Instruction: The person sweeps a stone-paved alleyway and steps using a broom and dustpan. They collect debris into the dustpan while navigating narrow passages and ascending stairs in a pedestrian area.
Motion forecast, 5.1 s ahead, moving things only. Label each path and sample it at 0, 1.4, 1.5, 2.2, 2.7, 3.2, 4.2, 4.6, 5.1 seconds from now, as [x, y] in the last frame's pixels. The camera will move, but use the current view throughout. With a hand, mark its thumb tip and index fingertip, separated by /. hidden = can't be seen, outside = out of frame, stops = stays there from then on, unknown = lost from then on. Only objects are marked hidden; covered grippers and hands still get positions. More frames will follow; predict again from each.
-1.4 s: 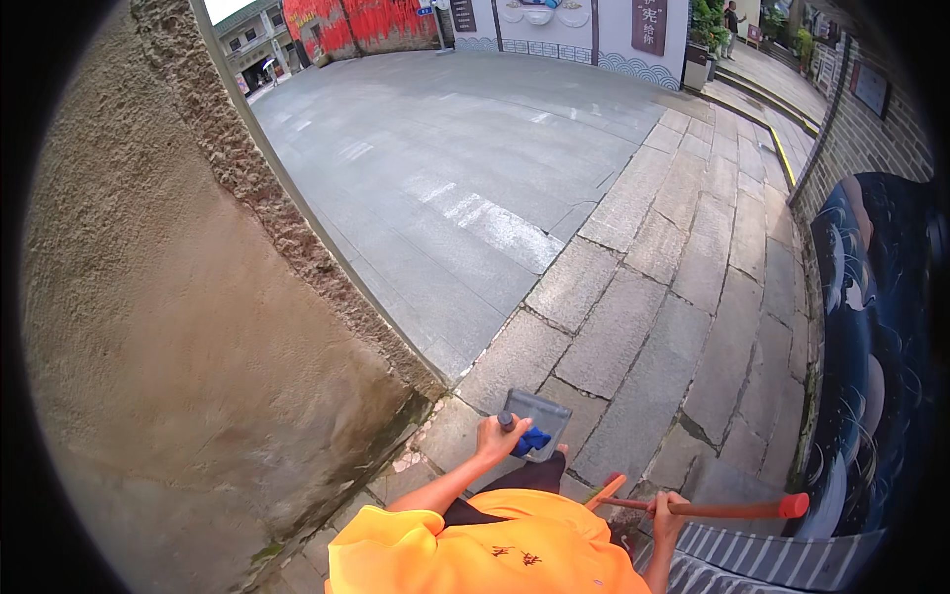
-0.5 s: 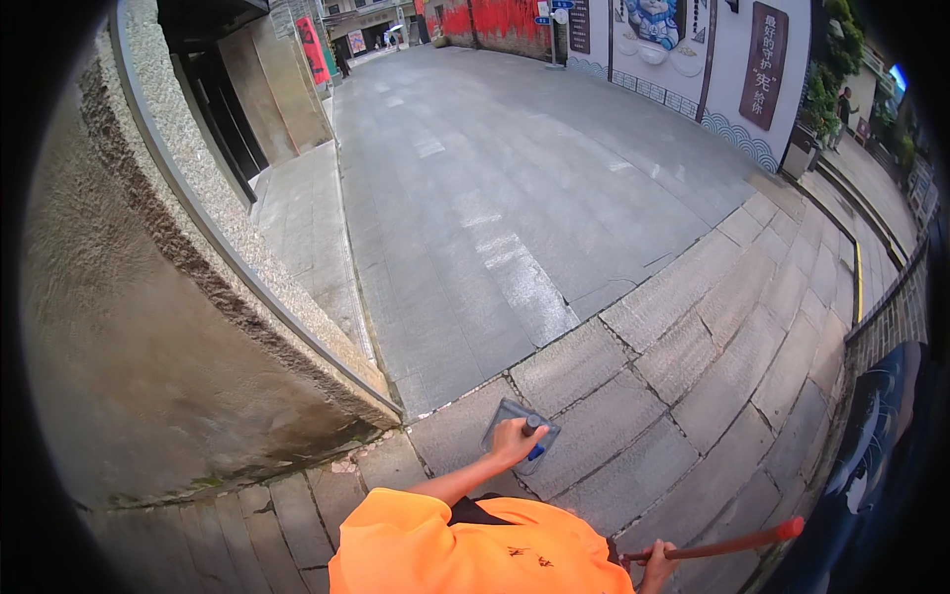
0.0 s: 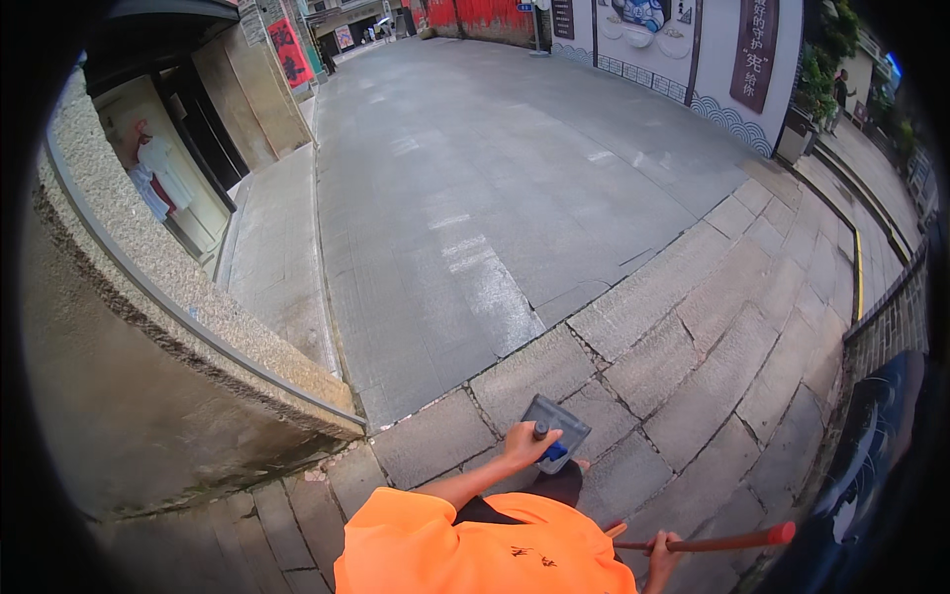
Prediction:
gray long-handled dustpan with blue cloth: [554, 440] [637, 429] [639, 434] [655, 439] [662, 449] [674, 449] [665, 401] [662, 324] [646, 267]
orange broom with red-capped handle: [683, 546] [729, 469] [727, 470] [743, 484] [771, 494] [754, 513] [757, 468] [758, 413] [758, 347]
left hand: [563, 433]/[543, 441] [630, 411]/[621, 426] [631, 416]/[622, 429] [651, 425]/[637, 442] [658, 432]/[646, 447] [656, 429]/[645, 439] [660, 382]/[651, 398] [652, 310]/[646, 326] [636, 260]/[635, 273]
right hand: [663, 535]/[656, 547] [716, 463]/[717, 471] [715, 465]/[715, 472] [740, 475]/[737, 480] [768, 484]/[763, 492] [751, 502]/[747, 510] [750, 461]/[747, 472] [745, 413]/[743, 425] [745, 352]/[747, 356]

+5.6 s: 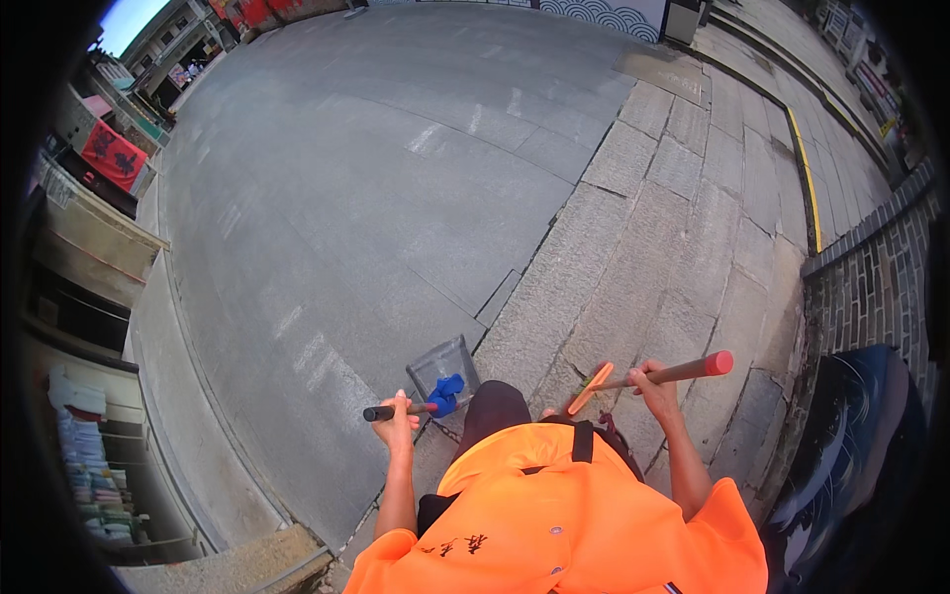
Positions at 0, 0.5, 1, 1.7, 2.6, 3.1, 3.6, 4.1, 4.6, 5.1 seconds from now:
gray long-handled dustpan with blue cloth: [444, 386] [468, 241] [486, 153] [528, 84] [577, 15] [597, 7] [608, 2] [607, 1] outside outside
orange broom with red-capped handle: [643, 380] [601, 247] [619, 186] [614, 91] [631, 47] [635, 27] [636, 36] [661, 26] [652, 8] outside
left hand: [400, 392]/[406, 403] [414, 230]/[414, 242] [440, 135]/[439, 145] [498, 62]/[494, 70] outside/[555, 3] outside outside outside outside outside
right hand: [633, 373]/[637, 379] [587, 238]/[593, 241] [607, 175]/[607, 184] [605, 85]/[610, 91] [623, 45]/[625, 51] [632, 25]/[632, 27] [629, 32]/[630, 36] [651, 22]/[652, 26] [645, 6]/[648, 8] outside

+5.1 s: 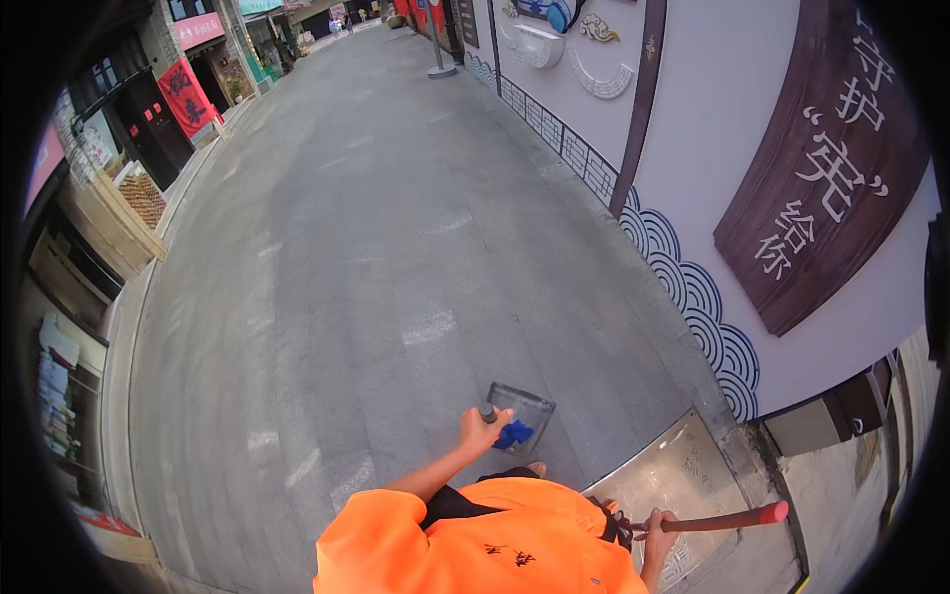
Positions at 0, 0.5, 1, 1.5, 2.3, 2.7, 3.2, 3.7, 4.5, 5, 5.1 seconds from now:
gray long-handled dustpan with blue cloth: [517, 426] [485, 368] [495, 294] [506, 245] [521, 224] [519, 229] stops
orange broom with red-capped handle: [675, 526] [661, 393] [660, 296] [647, 269] [638, 258] [617, 242] [619, 245] [615, 242] stops
left hand: [510, 410]/[499, 428] [464, 356]/[465, 372] [469, 285]/[470, 298] [489, 233]/[489, 247] [518, 217]/[513, 230] [515, 218]/[509, 231] stops
right hand: [656, 511]/[651, 523] [635, 386]/[640, 402] [637, 292]/[644, 305] [625, 265]/[634, 277] [615, 257]/[620, 261] [607, 238]/[609, 244] [607, 239]/[608, 247] stops

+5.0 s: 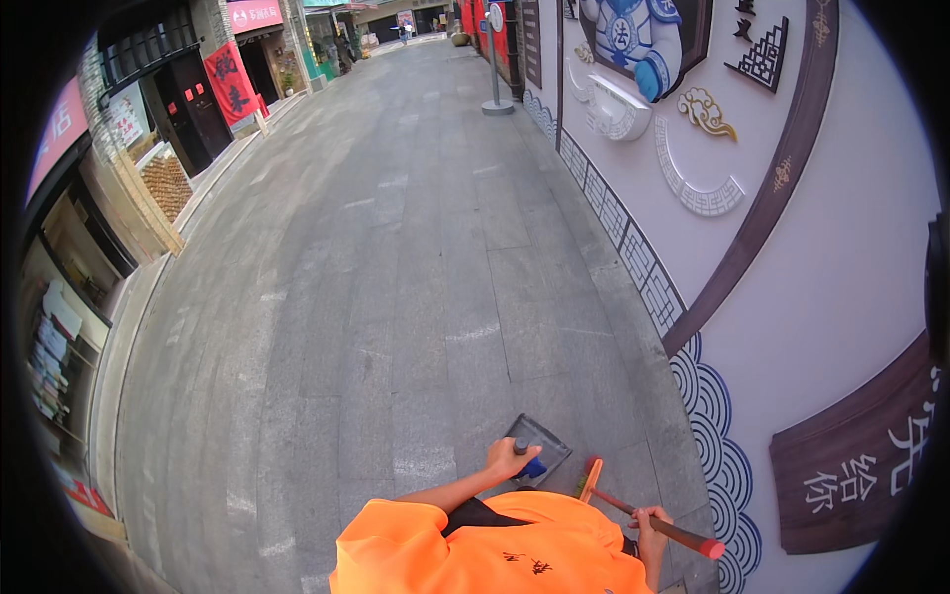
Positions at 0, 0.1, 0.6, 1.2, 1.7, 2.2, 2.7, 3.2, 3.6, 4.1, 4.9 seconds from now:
gray long-handled dustpan with blue cloth: [534, 457] [534, 457] [533, 460] [532, 458] [529, 457] [553, 468] [581, 487] [637, 532] [663, 588] outside outside
orange broom with red-capped handle: [649, 520] [648, 520] [648, 520] [648, 520] [662, 529] [635, 538] [634, 574] outside outside outside outside
left hand: [538, 449]/[521, 458] [538, 449]/[521, 458] [537, 451]/[522, 458] [536, 449]/[522, 458] [533, 450]/[520, 456] [526, 441]/[517, 448] [574, 442]/[563, 444] [645, 488]/[630, 489] [690, 551]/[675, 549] [710, 583]/[699, 579] outside
right hand: [641, 510]/[639, 516] [642, 511]/[639, 516] [641, 511]/[638, 517] [642, 511]/[639, 516] [657, 521]/[663, 515] [630, 529]/[633, 528] [637, 561]/[635, 561] outside outside outside outside

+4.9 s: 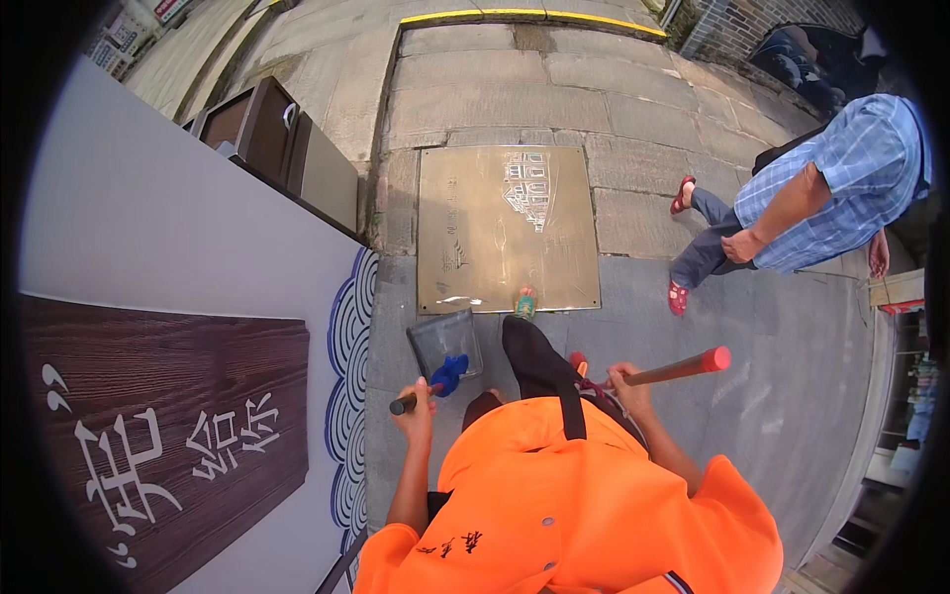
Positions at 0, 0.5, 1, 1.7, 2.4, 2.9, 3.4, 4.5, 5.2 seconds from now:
gray long-handled dustpan with blue cloth: [447, 359] [451, 212] [474, 96] [468, 12] outside outside outside outside outside
orange broom with red-capped handle: [638, 379] [649, 265] [623, 150] [557, 3] outside outside outside outside outside
left hand: [421, 379]/[427, 390] [411, 221]/[418, 239] [434, 93]/[436, 106] outside/[432, 2] outside outside outside outside outside
right hand: [611, 370]/[608, 374] [620, 271]/[618, 273] [603, 150]/[602, 155] [552, 3]/[554, 9] outside outside outside outside outside

